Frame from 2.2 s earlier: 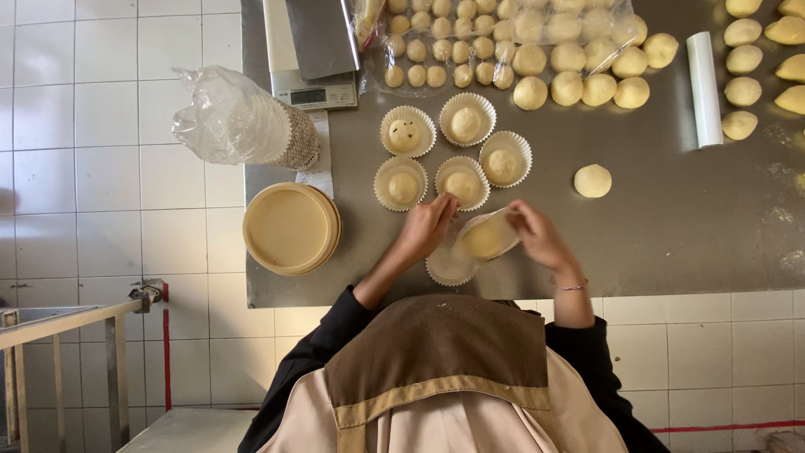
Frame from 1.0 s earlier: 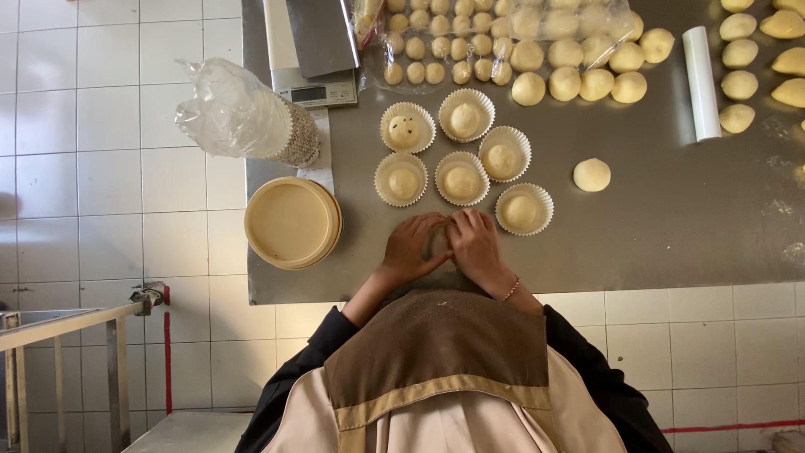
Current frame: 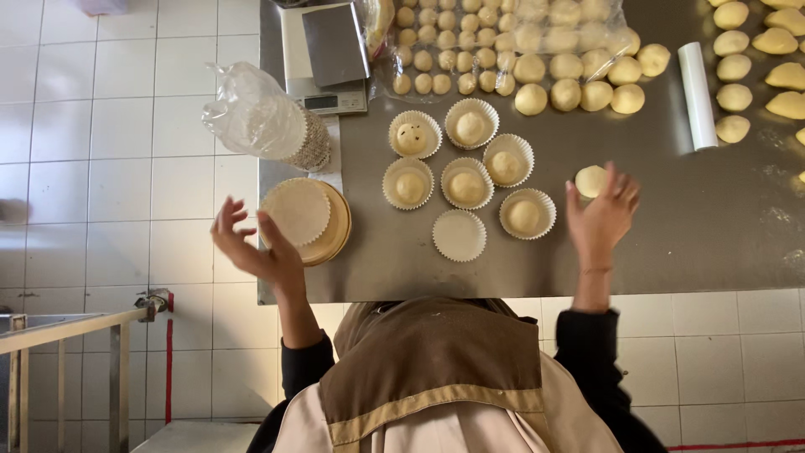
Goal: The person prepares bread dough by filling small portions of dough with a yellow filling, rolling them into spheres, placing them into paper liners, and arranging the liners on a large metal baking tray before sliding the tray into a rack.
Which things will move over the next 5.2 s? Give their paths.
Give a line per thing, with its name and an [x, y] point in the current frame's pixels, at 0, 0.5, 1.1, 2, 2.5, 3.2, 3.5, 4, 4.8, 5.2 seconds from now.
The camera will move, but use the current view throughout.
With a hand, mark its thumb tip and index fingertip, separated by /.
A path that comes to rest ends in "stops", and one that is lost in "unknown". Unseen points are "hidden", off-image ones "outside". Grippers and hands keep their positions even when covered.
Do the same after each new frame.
large metal baking tray: hidden hidden hidden hidden hidden outside outside outside [154, 355] [239, 373]
white fluted paper liner: [459, 235] [459, 235] [466, 227] outside stops
round dough ball: [591, 181] [555, 180] [456, 225] outside stops
left hand: [264, 209]/[240, 197] [432, 233]/[425, 217] [441, 222]/[438, 219] [313, 328]/[305, 323] outside outside outside outside outside outside
right hand: [570, 183]/[609, 168] [541, 194]/[558, 179] [449, 243]/[457, 215] [324, 345]/[313, 341] outside outside [50, 443]/[50, 441] [61, 332]/[55, 328] [316, 422]/[320, 398] [395, 415]/[390, 407]

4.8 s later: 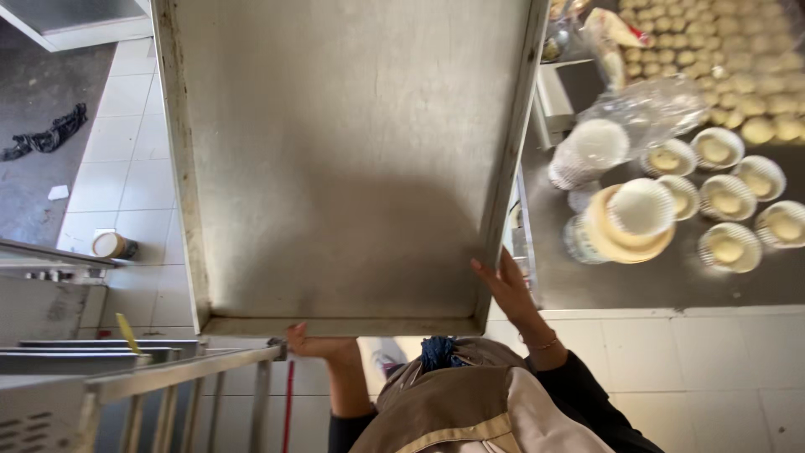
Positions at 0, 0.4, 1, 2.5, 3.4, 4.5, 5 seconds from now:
large metal baking tray: [350, 151] [410, 198] [390, 326] [497, 374] [508, 367] [514, 369] [514, 367]
paper liner with dough ball: [727, 198] [727, 198] [727, 198] [727, 198] [727, 198] [727, 198] [620, 141]
white fluted paper liner: [729, 248] [729, 248] [729, 248] [652, 184] [495, 256] stops
round dough ball: [727, 249] [727, 249] [727, 249] [652, 185] [497, 258] stops
left hand: [300, 321]/[295, 286] [385, 394]/[379, 367] outside outside outside outside outside
right hand: [478, 264]/[478, 248] [561, 269]/[547, 271] [544, 328]/[553, 336] [608, 145]/[608, 147] [569, 119]/[583, 115] [507, 202]/[506, 196] [603, 130]/[614, 138]

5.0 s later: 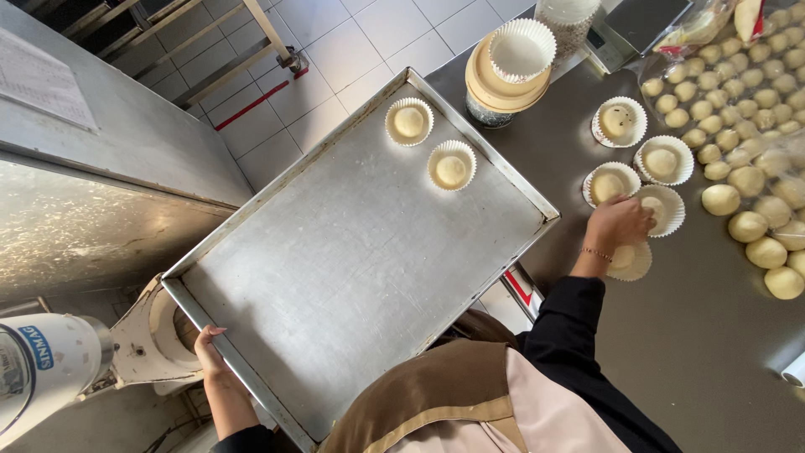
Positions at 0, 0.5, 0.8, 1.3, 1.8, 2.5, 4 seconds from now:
large metal baking tray: [360, 258] [357, 260] [349, 259] [360, 258] [370, 243] [357, 254] [366, 240]
paper liner with dough ball: [663, 160] [663, 160] [663, 160] [663, 160] [663, 160] [652, 161] [400, 193]
paper liner with dough ball: [659, 210] [659, 210] [659, 210] [662, 198] [422, 158] [355, 149] [355, 149]
paper liner with dough ball: [610, 186] [575, 195] [489, 208] [501, 207] stops
left hand: [218, 325]/[223, 323] [213, 323]/[215, 323] [214, 331]/[218, 325] [223, 328]/[227, 324] [229, 308]/[233, 307] [220, 320]/[224, 316] [221, 307]/[224, 306]
right hand: [625, 194]/[622, 210] [606, 188]/[598, 187] [514, 188]/[513, 186] [692, 195]/[697, 196] [444, 135]/[438, 133] [644, 161]/[645, 167] [623, 220]/[650, 216]

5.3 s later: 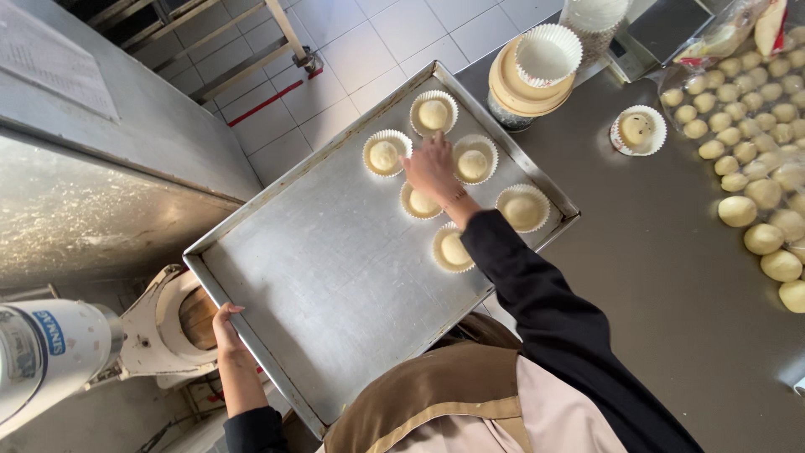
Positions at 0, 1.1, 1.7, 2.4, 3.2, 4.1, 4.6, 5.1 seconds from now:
large metal baking tray: [377, 252] [394, 240] [413, 235] [404, 245] [149, 258] [86, 353] [72, 352] [49, 298]
paper liner with speckled dough ball: [638, 130] [548, 182] outside stops
steel cabinet door: [107, 94] [107, 94] [107, 94] [107, 94] [107, 94] [107, 94] [54, 25] outside
left hand: [237, 307]/[243, 305] [242, 285]/[247, 288] [255, 275]/[256, 278] [250, 287]/[253, 289] [172, 421]/[167, 401] [128, 451]/[131, 438] [110, 444]/[116, 432] [129, 382]/[127, 369]
right hand: [399, 156]/[418, 156] [591, 169]/[584, 171] [394, 201]/[407, 169] [501, 306]/[504, 291] [228, 122]/[216, 114] outside unknown

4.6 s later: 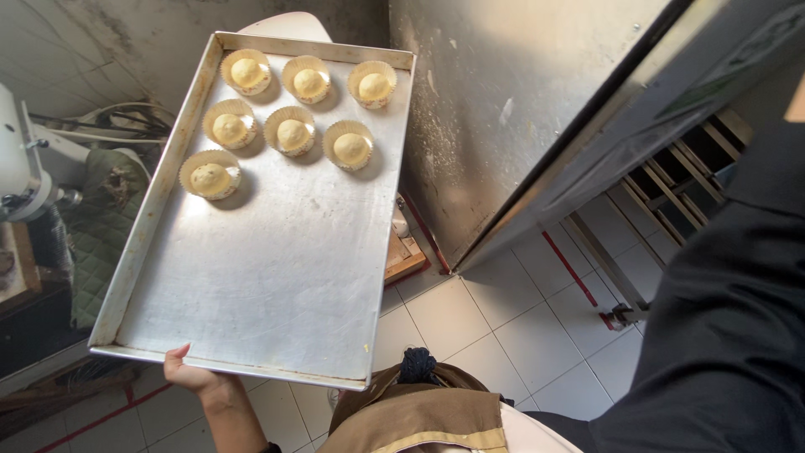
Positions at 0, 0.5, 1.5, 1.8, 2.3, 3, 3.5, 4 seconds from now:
large metal baking tray: [262, 208] [320, 203] [473, 276] [612, 449] outside outside outside [566, 283]
steel cabinet door: [666, 352] [701, 258] outside outside outside outside outside outside
left hand: [187, 344]/[196, 317] [262, 352]/[271, 327] [295, 245]/[330, 221] [387, 362]/[405, 351] [573, 299]/[590, 291] [578, 316]/[597, 301] outside/[511, 396] [477, 335]/[427, 339]

